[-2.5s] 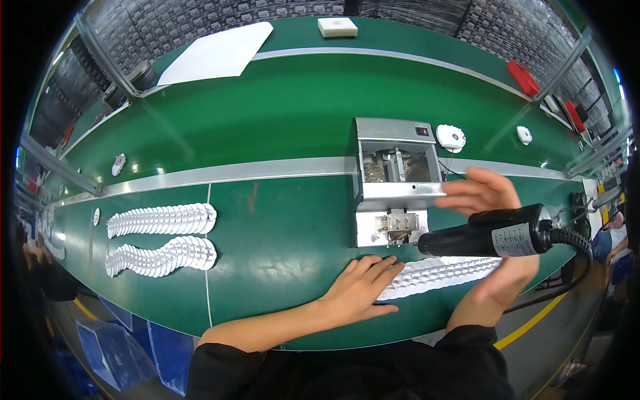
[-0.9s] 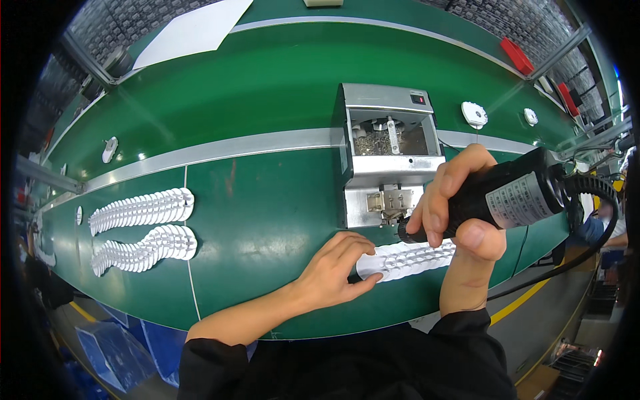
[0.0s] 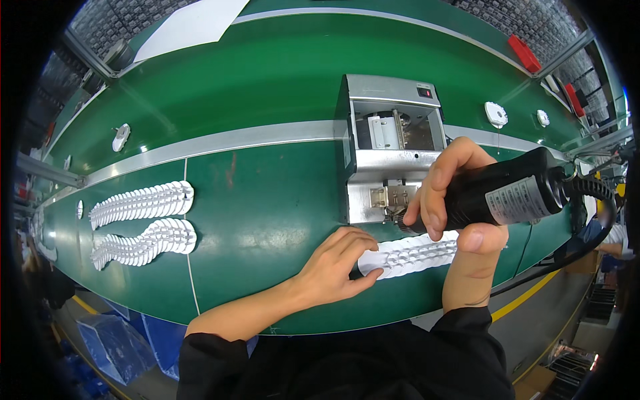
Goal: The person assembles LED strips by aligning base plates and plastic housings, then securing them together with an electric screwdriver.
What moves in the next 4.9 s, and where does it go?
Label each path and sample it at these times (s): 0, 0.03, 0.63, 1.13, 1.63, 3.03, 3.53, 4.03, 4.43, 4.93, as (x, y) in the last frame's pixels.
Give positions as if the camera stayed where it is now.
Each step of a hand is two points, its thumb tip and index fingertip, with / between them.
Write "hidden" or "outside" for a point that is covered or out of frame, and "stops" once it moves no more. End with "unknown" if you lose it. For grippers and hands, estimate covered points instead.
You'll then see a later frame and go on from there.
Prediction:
black electric screwdriver: (485, 197) (484, 198) (491, 230) (496, 229) (496, 227) (539, 175) (547, 178) (551, 185) (556, 192) (545, 175)
left hand: (376, 270)/(375, 247) (376, 270)/(375, 247) (378, 269)/(374, 248) (379, 269)/(375, 248) (377, 268)/(374, 248) (375, 265)/(374, 247) (373, 265)/(372, 247) (374, 265)/(374, 247) (375, 265)/(375, 247) (312, 192)/(307, 178)
right hand: (461, 249)/(436, 173) (462, 253)/(435, 174) (507, 318)/(468, 186) (510, 320)/(485, 191) (512, 316)/(478, 187) (595, 211)/(587, 127) (594, 224)/(598, 147) (590, 220)/(599, 145) (594, 236)/(604, 150) (577, 192)/(575, 119)

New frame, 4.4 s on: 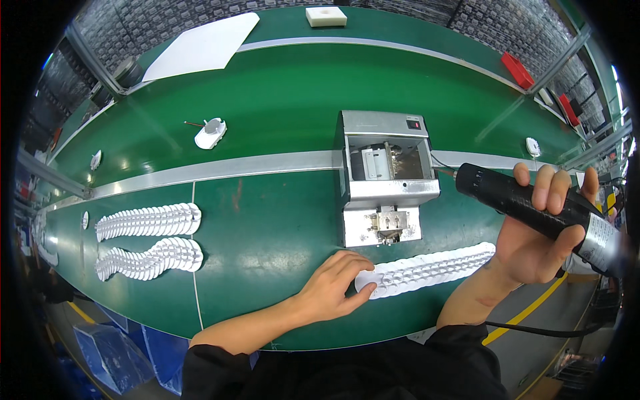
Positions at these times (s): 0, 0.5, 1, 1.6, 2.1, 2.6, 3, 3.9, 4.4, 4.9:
black electric screwdriver: (535, 206) (524, 192) (537, 221) (515, 279) (503, 270) (502, 272) (495, 255) (469, 256) (455, 277) (448, 279)
white plastic housing with wire: (210, 133) (210, 133) (232, 130) (322, 310) (363, 293) (374, 283) stops
left hand: (370, 285)/(370, 268) (310, 218)/(306, 206) (241, 128)/(237, 115) (328, 295)/(333, 278) (353, 310)/(360, 302) (361, 306)/(376, 296) (358, 307)/(377, 297) (364, 307)/(379, 296) (367, 307)/(382, 295) (369, 303)/(381, 296)
right hand: (575, 242)/(584, 159) (554, 204)/(553, 134) (581, 260)/(588, 172) (509, 310)/(505, 215) (485, 302)/(492, 212) (472, 315)/(494, 228) (496, 295)/(489, 219) (449, 265)/(461, 219) (416, 289)/(441, 251) (403, 293)/(427, 255)

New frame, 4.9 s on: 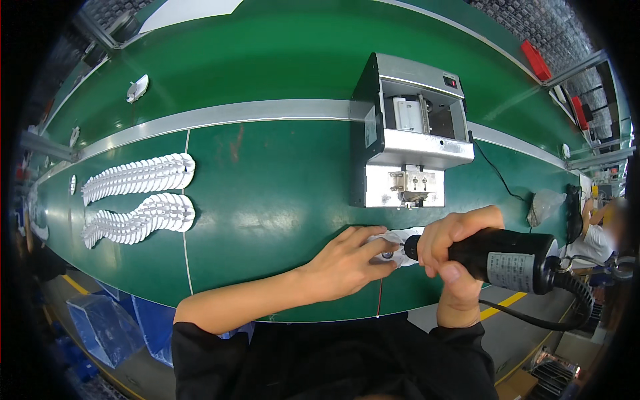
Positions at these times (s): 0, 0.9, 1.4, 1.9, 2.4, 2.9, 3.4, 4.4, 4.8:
black electric screwdriver: (485, 255) (498, 260) (480, 292) (478, 298) (511, 282) (516, 278) (523, 279) (524, 273) (539, 230)
white plastic housing with wire: (383, 249) (380, 251) (382, 251) (379, 250) (282, 111) (283, 40) stops
white plastic housing with wire: (138, 88) (138, 88) (138, 88) (138, 88) (138, 88) (208, 65) (287, 218) (403, 250) (401, 251)
left hand: (379, 272)/(393, 265) (374, 273)/(385, 266) (375, 275)/(388, 266) (367, 278)/(387, 263) (273, 138)/(275, 82) (201, 88)/(200, 57) (256, 234)/(284, 193) (375, 274)/(393, 264) (380, 270)/(390, 264)
right hand: (435, 266)/(464, 225) (482, 272)/(503, 227) (436, 302)/(470, 268) (445, 317)/(475, 278) (482, 310)/(512, 265) (481, 303)/(505, 256) (483, 304)/(513, 259) (479, 296)/(510, 252) (523, 236)/(536, 176)

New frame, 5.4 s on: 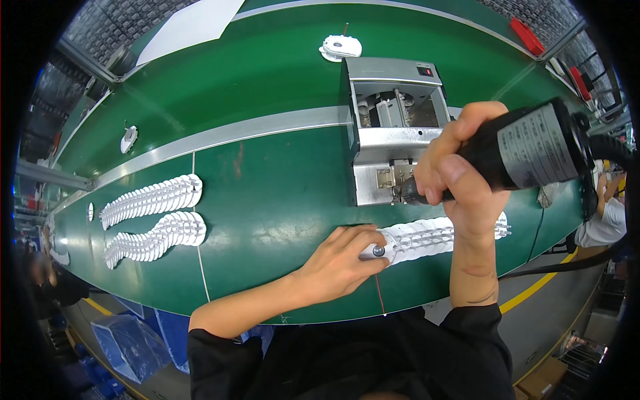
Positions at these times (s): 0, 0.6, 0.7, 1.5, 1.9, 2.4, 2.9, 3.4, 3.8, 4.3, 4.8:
black electric screwdriver: (495, 160) (498, 182) (497, 208) (466, 254) (508, 171) (487, 226) (466, 263) (459, 291) (511, 254) (521, 264) (526, 266)
white plastic housing with wire: (376, 249) (375, 248) (374, 248) (372, 249) (373, 249) (371, 251) (372, 250) (372, 251) (329, 262) (289, 151) (344, 85)
round white base plate: hidden hidden hidden hidden hidden hidden hidden hidden (344, 271) (352, 252) (372, 251)
left hand: (373, 269)/(385, 263) (375, 270)/(386, 263) (375, 270)/(386, 263) (375, 271)/(386, 263) (375, 271)/(387, 263) (374, 270)/(386, 264) (376, 273)/(387, 265) (371, 280)/(387, 265) (319, 270)/(350, 243) (268, 180)/(281, 141) (346, 272)/(357, 247)
right hand: (447, 160)/(463, 119) (461, 191)/(476, 146) (464, 218)/(480, 170) (404, 264)/(423, 230) (505, 169)/(505, 111) (460, 237)/(481, 186) (431, 284)/(458, 240) (412, 301)/(437, 272) (492, 286)/(517, 234) (488, 302)/(512, 246) (480, 296)/(506, 249)

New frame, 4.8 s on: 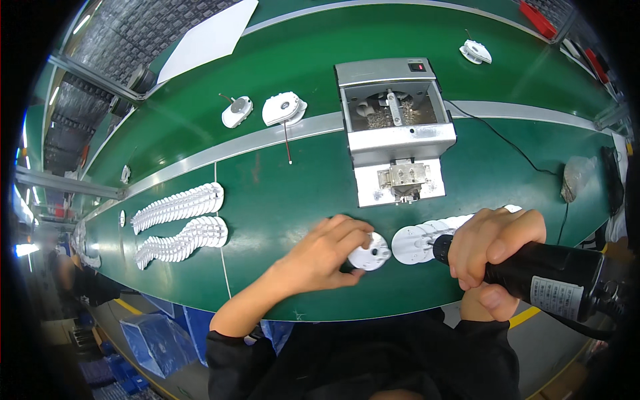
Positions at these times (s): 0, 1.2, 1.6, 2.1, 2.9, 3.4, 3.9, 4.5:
black electric screwdriver: (523, 270) (520, 273) (514, 276) (519, 269) (518, 257) (498, 155) (464, 232) (450, 256)
white plastic housing with wire: (237, 112) (265, 190) (314, 253) (387, 251) (394, 246) (381, 251) stops
round white base plate: (369, 251) (398, 249) (398, 249) hidden hidden hidden hidden hidden
left hand: (357, 272)/(365, 247) (239, 163)/(248, 157) (301, 240)/(310, 230) (379, 271)/(395, 261) (386, 271)/(406, 260) (387, 271)/(395, 264) stops
right hand: (470, 301)/(498, 250) (467, 302)/(496, 255) (462, 304)/(487, 258) (465, 300)/(489, 252) (466, 290)/(496, 233) (455, 159)/(466, 96) (428, 251)/(455, 196) (396, 271)/(415, 234)

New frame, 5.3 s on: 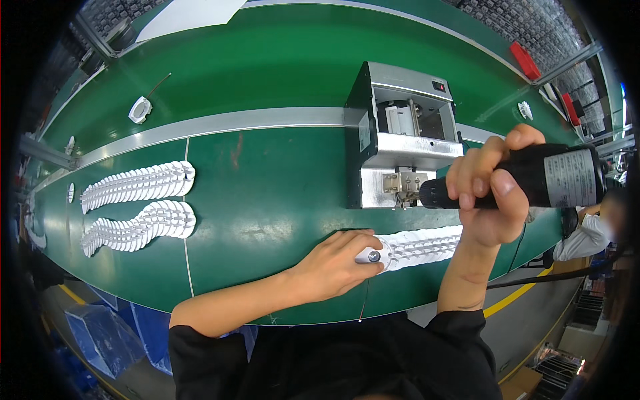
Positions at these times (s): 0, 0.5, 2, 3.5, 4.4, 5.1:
black electric screwdriver: (515, 181) (493, 242) (511, 268) (521, 272) (524, 227) (509, 198)
white plastic housing with wire: (372, 254) (370, 255) (311, 158) (378, 63) stops
white plastic housing with wire: (140, 110) (140, 110) (140, 110) (364, 249) (386, 251) (382, 253)
left hand: (369, 274)/(380, 268) (370, 274)/(380, 267) (286, 187)/(304, 138) (332, 267)/(349, 254) (363, 278)/(385, 265) (372, 275)/(386, 266)
right hand: (503, 179)/(513, 127) (472, 252)/(489, 208) (491, 297)/(516, 250) (482, 299)/(506, 262) (507, 241)/(523, 182) (475, 206)/(492, 164)

